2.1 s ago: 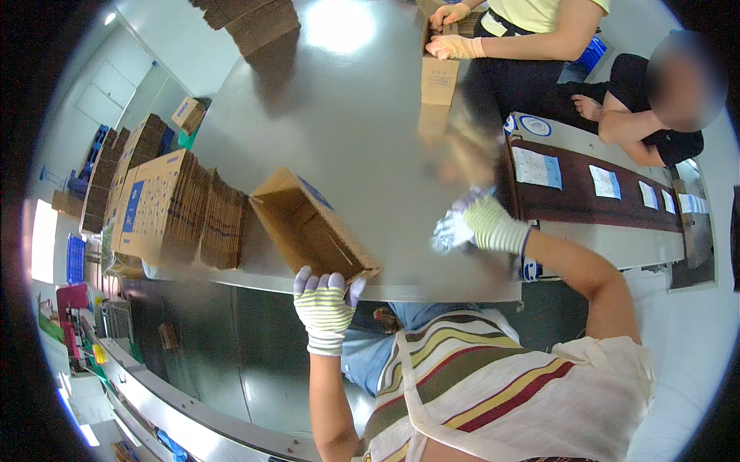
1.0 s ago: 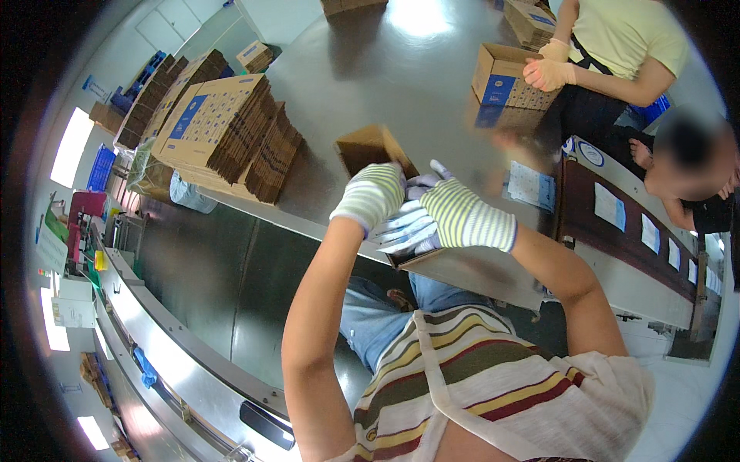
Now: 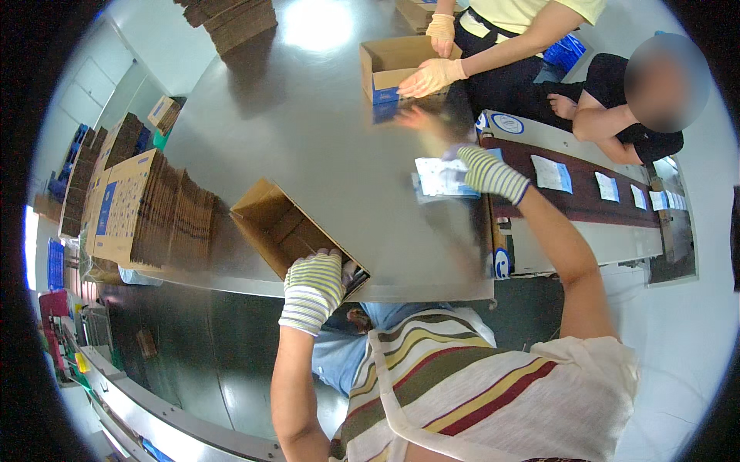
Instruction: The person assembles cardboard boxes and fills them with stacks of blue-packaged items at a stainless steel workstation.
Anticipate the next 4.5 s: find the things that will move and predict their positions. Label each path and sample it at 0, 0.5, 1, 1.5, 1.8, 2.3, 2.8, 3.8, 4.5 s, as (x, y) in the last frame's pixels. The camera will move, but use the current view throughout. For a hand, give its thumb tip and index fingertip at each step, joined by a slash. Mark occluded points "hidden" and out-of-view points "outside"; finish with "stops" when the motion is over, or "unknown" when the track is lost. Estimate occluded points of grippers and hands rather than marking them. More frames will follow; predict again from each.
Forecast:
brown cardboard box with blue label: (295, 234) (292, 238) (296, 237) (301, 235) (313, 238) (291, 238) (301, 233) stops
stack of blue and white packets: (350, 275) (350, 276) (355, 272) (350, 268) (327, 290) stops
stack of blue and white packets: (445, 177) (453, 173) (416, 240) (282, 227) (299, 234) (315, 261) (327, 261) (329, 262) (337, 256)
stack of blue and white packets: hidden hidden hidden hidden hidden (445, 178) (445, 178) (445, 174) (408, 260)
left hand: (350, 265)/(333, 259) (349, 269)/(333, 258) (355, 264)/(338, 260) (354, 260)/(339, 254) (296, 221)/(289, 212) (310, 236)/(305, 233) (325, 256)/(311, 231) (328, 251)/(315, 229) (333, 250)/(317, 229)
right hand: (447, 177)/(449, 161) (466, 155)/(456, 143) (428, 254)/(421, 209) (292, 245)/(278, 231) (320, 245)/(296, 203) (336, 314)/(333, 299) (375, 258)/(371, 234) (457, 182)/(450, 159) (423, 266)/(410, 234)

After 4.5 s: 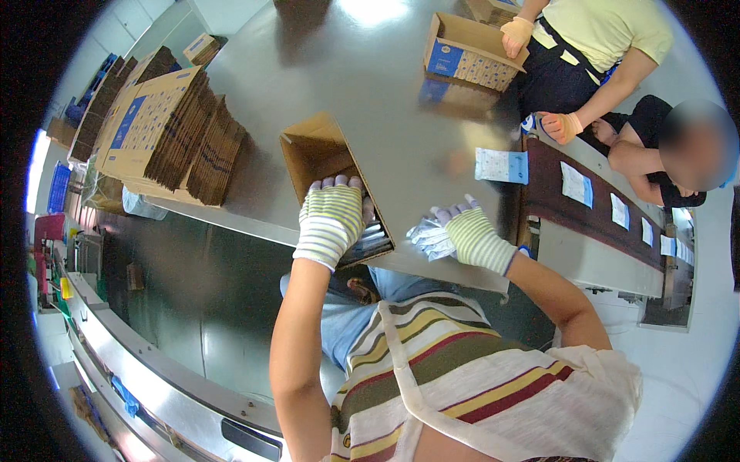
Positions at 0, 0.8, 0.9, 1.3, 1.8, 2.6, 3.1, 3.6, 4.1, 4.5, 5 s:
brown cardboard box with blue label: (333, 185) (324, 173) (341, 191) (340, 182) (356, 159) hidden hidden hidden hidden hidden hidden
stack of blue and white packets: (432, 237) (395, 216) (365, 141) (312, 164) (312, 164) hidden hidden hidden hidden hidden hidden
brown cardboard box with blue label: (148, 124) (148, 124) (148, 124) (148, 124) (148, 124) (123, 154) (130, 148) (156, 216) (361, 256) (314, 326) (349, 319)
left hand: (363, 209)/(351, 185) (367, 205)/(351, 185) (372, 205)/(358, 184) (372, 205)/(355, 192) (374, 198)/(376, 183) (360, 329)/(354, 320) (373, 332)/(364, 321) (363, 329)/(355, 320) (355, 328)/(349, 323) (269, 333)/(264, 315) (241, 367)/(246, 339)
right hand: (445, 246)/(440, 212) (382, 216)/(368, 190) (351, 186)/(333, 159) (331, 159)/(329, 90) (351, 254)/(346, 231) (160, 155)/(113, 168) (157, 157)/(132, 177) (213, 281)/(181, 287) (455, 289)/(454, 260) (402, 344)/(396, 324) (423, 336)/(426, 306)

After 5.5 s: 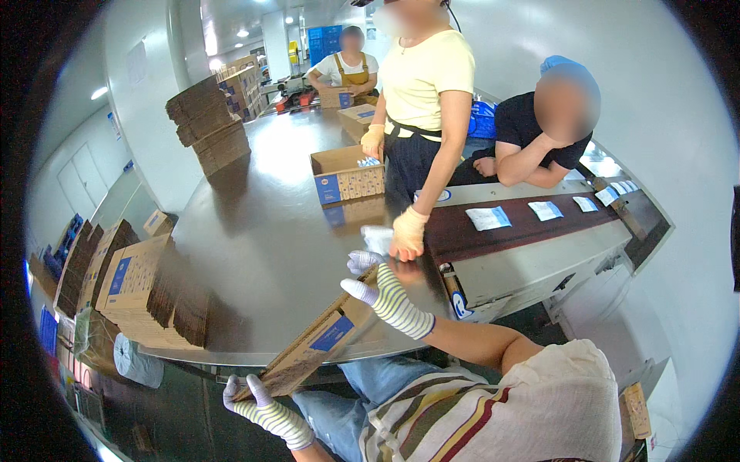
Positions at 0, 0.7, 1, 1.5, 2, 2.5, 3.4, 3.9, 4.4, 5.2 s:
brown cardboard box with blue label: (314, 337) (303, 317) (307, 319) (306, 321) (315, 300) (309, 295) (302, 296) stops
left hand: (249, 378)/(235, 380) (262, 331)/(260, 337) (277, 312)/(274, 335) (330, 351)/(304, 332) (329, 350)/(317, 338) (283, 362)/(259, 330) (336, 351)/(313, 349) (338, 352)/(313, 350) (340, 352)/(315, 350) (336, 350)/(315, 358)
right hand: (343, 286)/(355, 257) (327, 298)/(325, 271) (332, 296)/(328, 288) (325, 290)/(317, 273) (302, 324)/(291, 293) (304, 325)/(313, 312) (308, 295)/(312, 301) (307, 295)/(311, 302) (309, 295)/(313, 303) (302, 300)/(306, 303)

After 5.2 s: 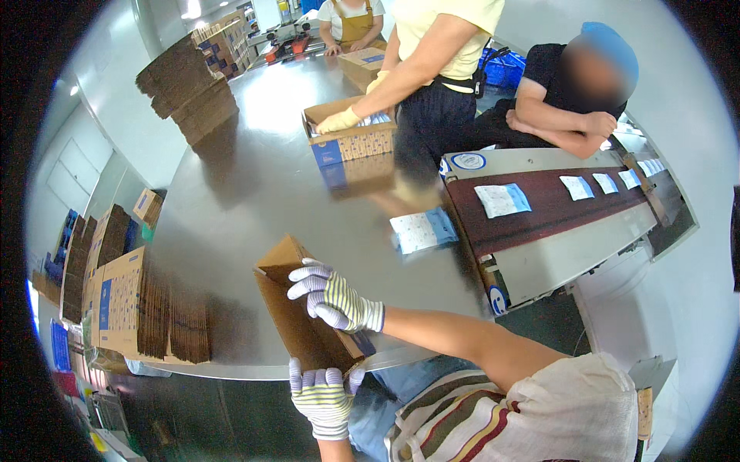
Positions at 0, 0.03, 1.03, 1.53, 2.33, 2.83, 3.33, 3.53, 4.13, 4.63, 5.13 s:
brown cardboard box with blue label: (310, 306) (311, 307) (307, 308) (302, 308) (284, 306) (301, 313) (300, 298) (296, 310) (295, 311) (304, 305) (311, 312)
stack of blue and white packets: (422, 229) (422, 229) (424, 228) (392, 303) (298, 340) (322, 346) (329, 361) (349, 350) (347, 351) (353, 352) (354, 348)
stack of blue and white packets: hidden hidden hidden hidden hidden hidden (410, 240) (410, 240) (421, 223) (387, 298) (254, 321)
left hand: (359, 367)/(335, 379) (359, 367)/(336, 380) (363, 359)/(341, 376) (358, 362)/(342, 367) (356, 366)/(349, 354) (300, 297)/(301, 298) (343, 328)/(329, 325) (343, 342)/(330, 339) (341, 345)/(330, 333) (342, 334)/(339, 331) (348, 328)/(344, 328)
right hand: (313, 312)/(317, 313) (312, 313)/(317, 314) (429, 208)/(415, 195) (409, 307)/(388, 266) (332, 334)/(309, 322) (350, 368)/(312, 311) (357, 361)/(346, 350) (375, 307)/(366, 283) (440, 198)/(423, 188) (406, 304)/(388, 260) (288, 314)/(275, 272)

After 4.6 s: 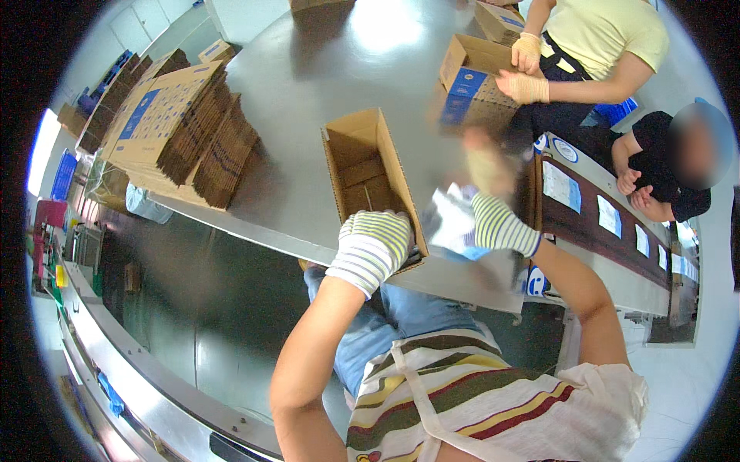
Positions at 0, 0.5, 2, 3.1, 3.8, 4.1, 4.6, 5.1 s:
brown cardboard box with blue label: (372, 187) (367, 202) (375, 197) (368, 203) (375, 205) (371, 198) (368, 90) outside
stack of blue and white packets: (409, 254) (410, 250) (399, 267) (399, 267) (399, 267) (399, 267) hidden hidden
stack of blue and white packets: (458, 219) (329, 172) (414, 227) (399, 239) (394, 236) (384, 210) hidden hidden
stack of blue and white packets: hidden hidden (497, 180) (462, 241) (344, 160) (357, 167) (357, 167) hidden
left hand: (398, 233)/(392, 230) (404, 231)/(396, 229) (385, 225)/(379, 203) (392, 226)/(379, 207) (400, 227)/(382, 206) (400, 231)/(386, 218) (326, 232)/(337, 216) (340, 320)/(340, 308)
right hand: (458, 238)/(461, 190) (352, 188)/(354, 143) (545, 179)/(536, 168) (477, 249)/(474, 215) (360, 183)/(355, 138) (399, 234)/(394, 161) (359, 125)/(362, 118) (361, 247)/(313, 249)

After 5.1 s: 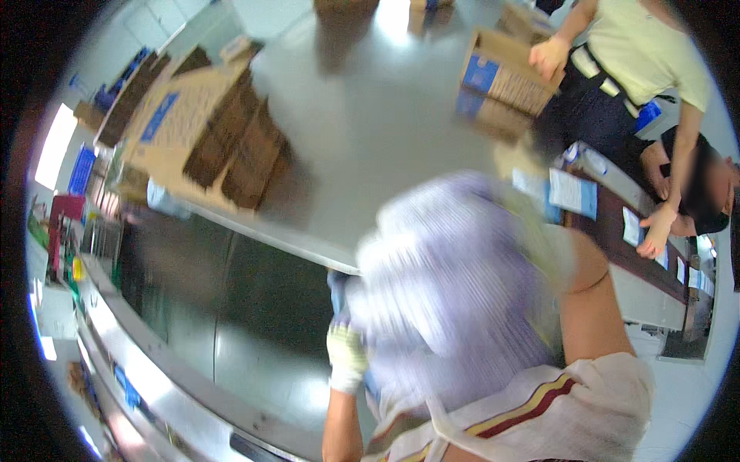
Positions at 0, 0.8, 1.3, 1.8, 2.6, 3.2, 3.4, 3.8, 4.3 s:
brown cardboard box with blue label: (179, 119) hidden hidden (191, 85) (472, 225) (429, 222) (436, 196) (456, 183) (450, 196)
left hand: (370, 321)/(372, 309) (258, 452)/(235, 453) (272, 438)/(235, 444) (265, 438)/(232, 443) (196, 325)/(155, 338) (307, 241)/(268, 236) (341, 202)/(284, 204) (357, 184)/(324, 193) (459, 249)/(429, 226)
right hand: (418, 272)/(376, 278) (328, 459)/outside (196, 176)/(162, 174) (227, 111)/(192, 104) (425, 149)/(373, 124) (542, 179)/(529, 149) (551, 165)/(542, 139) (552, 143)/(539, 131) (544, 137)/(527, 135)

